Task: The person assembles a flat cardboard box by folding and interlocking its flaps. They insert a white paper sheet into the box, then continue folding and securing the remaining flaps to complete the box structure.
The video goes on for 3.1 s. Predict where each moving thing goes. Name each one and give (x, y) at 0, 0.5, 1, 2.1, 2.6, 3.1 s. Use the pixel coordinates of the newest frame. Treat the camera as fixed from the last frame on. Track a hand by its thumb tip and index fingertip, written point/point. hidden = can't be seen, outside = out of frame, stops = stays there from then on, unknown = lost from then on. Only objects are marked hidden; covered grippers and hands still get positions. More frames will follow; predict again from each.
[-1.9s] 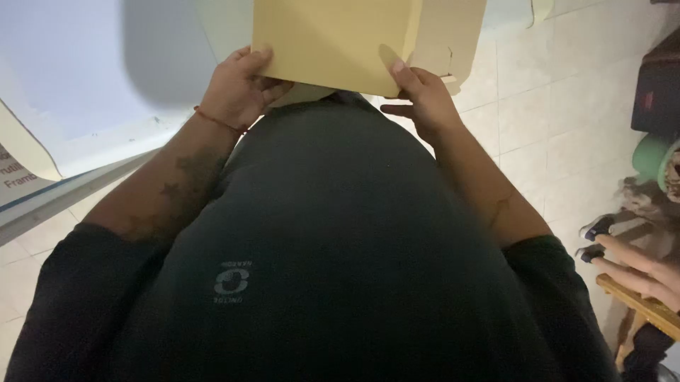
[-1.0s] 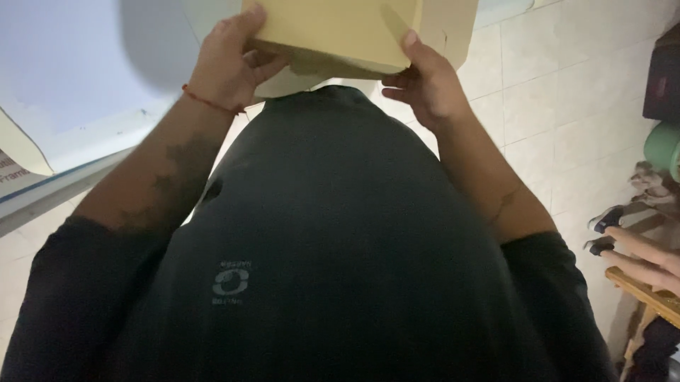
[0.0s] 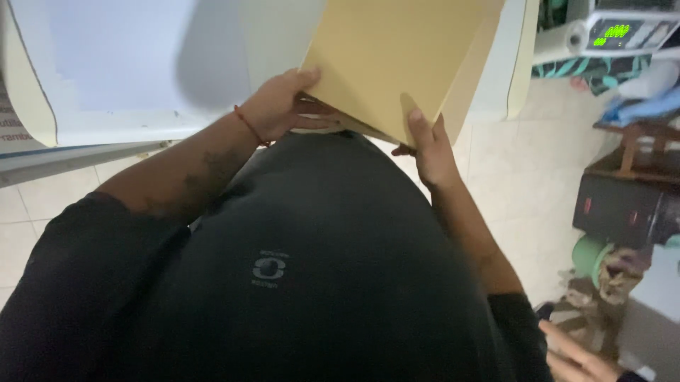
folded tan cardboard box: (391, 58) (352, 7) hidden hidden hidden hidden
die-cut cardboard box blank: (470, 69) (470, 69) (470, 69) (379, 59) (492, 33) outside
left hand: (316, 70)/(326, 80) (292, 10)/(298, 9) unknown
right hand: (418, 108)/(414, 96) (455, 111)/(447, 104) (447, 140)/(443, 137) (460, 133)/(472, 103) (650, 89)/outside (604, 82)/(552, 28)

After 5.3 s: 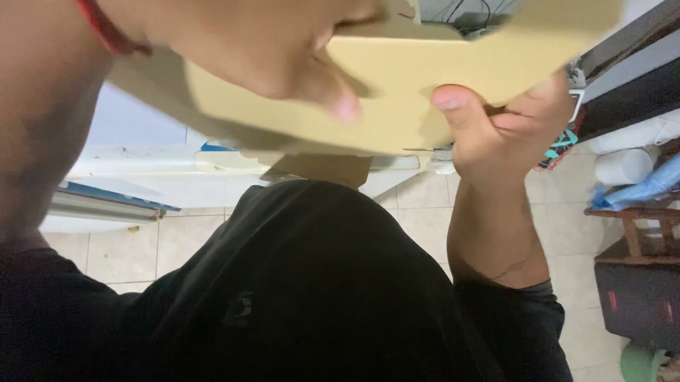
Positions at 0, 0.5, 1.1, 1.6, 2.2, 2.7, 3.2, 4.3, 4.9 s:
die-cut cardboard box blank: (388, 85) (377, 76) (356, 94) (332, 63) (333, 83) (327, 102) (322, 100) (359, 81) (336, 81)
right hand: (436, 88)/(489, 83) (534, 37)/(563, 13) (523, 49)/(577, 44) (422, 71)/(458, 39) (407, 102)/(394, 83) (471, 89)/(501, 66) (330, 165)/(358, 24) (474, 74)/(477, 68) (432, 97)/(450, 67)

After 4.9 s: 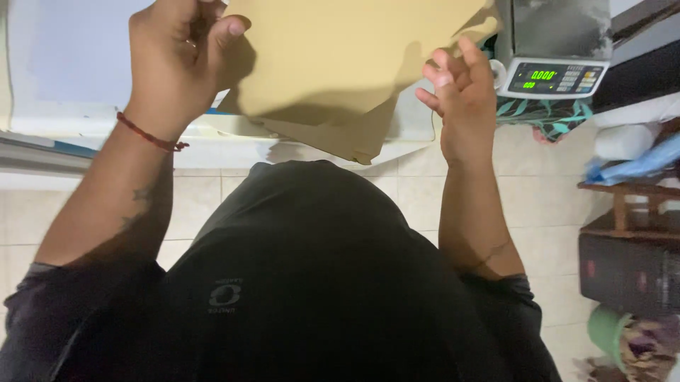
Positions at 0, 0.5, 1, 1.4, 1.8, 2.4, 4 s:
die-cut cardboard box blank: (345, 51) (324, 82) (393, 61) (354, 50) (359, 62) (369, 61) (351, 59)
right hand: (445, 76)/(467, 43) (407, 118)/(419, 88) (416, 100)/(409, 77) (405, 108)/(419, 74) (444, 101)/(423, 81) (442, 105)/(429, 95) (432, 80)/(414, 86)

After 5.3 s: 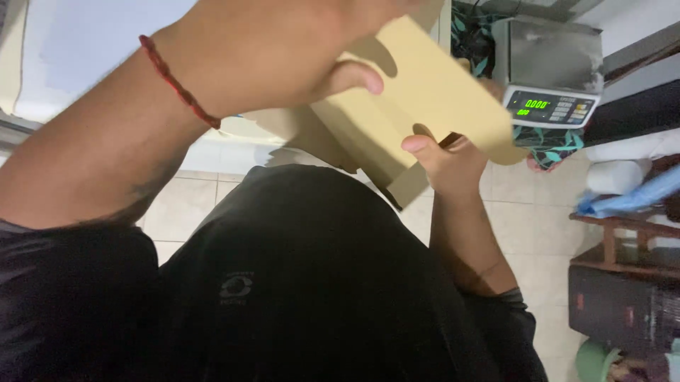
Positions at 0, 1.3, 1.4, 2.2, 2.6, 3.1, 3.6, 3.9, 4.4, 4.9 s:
die-cut cardboard box blank: (409, 101) (365, 105) (364, 103) (361, 106) (348, 139) (344, 145) (349, 146) (342, 143) (337, 113) (331, 109)
right hand: (406, 137)/(437, 91) (403, 138)/(425, 165) (402, 138)/(421, 163) (394, 157)/(421, 159) (379, 161)/(407, 170) (373, 168)/(395, 151) (394, 151)/(419, 154) (408, 148)/(424, 151) (371, 143)/(373, 141) (328, 159)/(326, 169)

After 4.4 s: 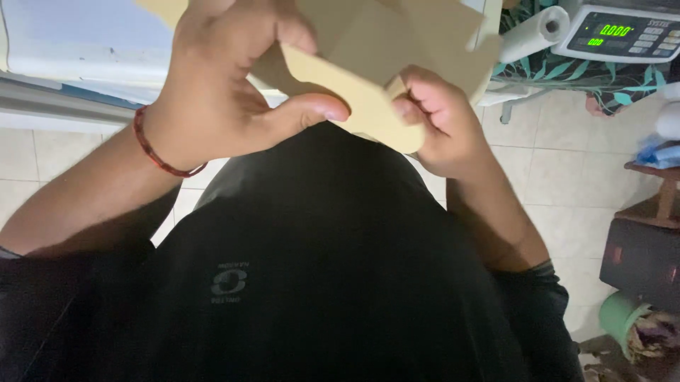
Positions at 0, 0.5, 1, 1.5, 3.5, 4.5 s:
die-cut cardboard box blank: (356, 69) (348, 64) (350, 60) (366, 70) (398, 63) (374, 93)
left hand: (344, 112)/(303, 49) (282, 113)/(252, 110) (273, 109)/(250, 113) (304, 132)/(283, 129) (345, 93)/(321, 79) (399, 182)/(376, 172)
right hand: (397, 106)/(399, 103) (342, 129)/(340, 139) (316, 115)/(320, 132) (361, 149)/(355, 141) (659, 36)/(628, 16) (435, 183)/(459, 179)

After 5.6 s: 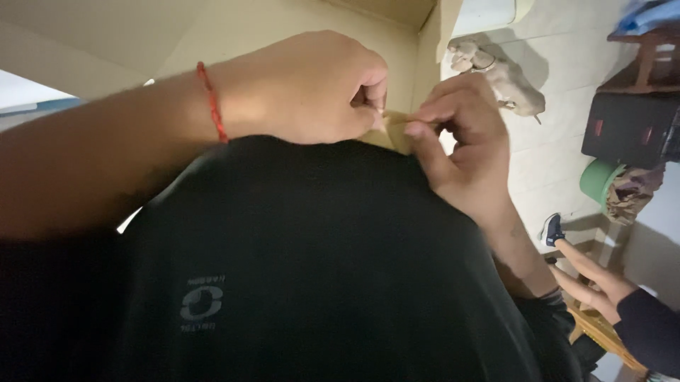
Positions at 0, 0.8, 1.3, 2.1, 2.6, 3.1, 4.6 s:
die-cut cardboard box blank: (276, 23) (259, 31) (252, 24) (312, 24) outside (317, 18) (286, 50)
left hand: (374, 117)/(360, 119) (355, 123)/(354, 96) (352, 113)/(341, 90) (147, 12)/(181, 30) outside (296, 11)/outside (284, 83)/(242, 105)
right hand: (411, 120)/(420, 119) (395, 111)/(402, 116) (407, 105)/(424, 97) (470, 66)/(466, 81) (333, 6)/outside (425, 7)/outside (336, 97)/(320, 75)

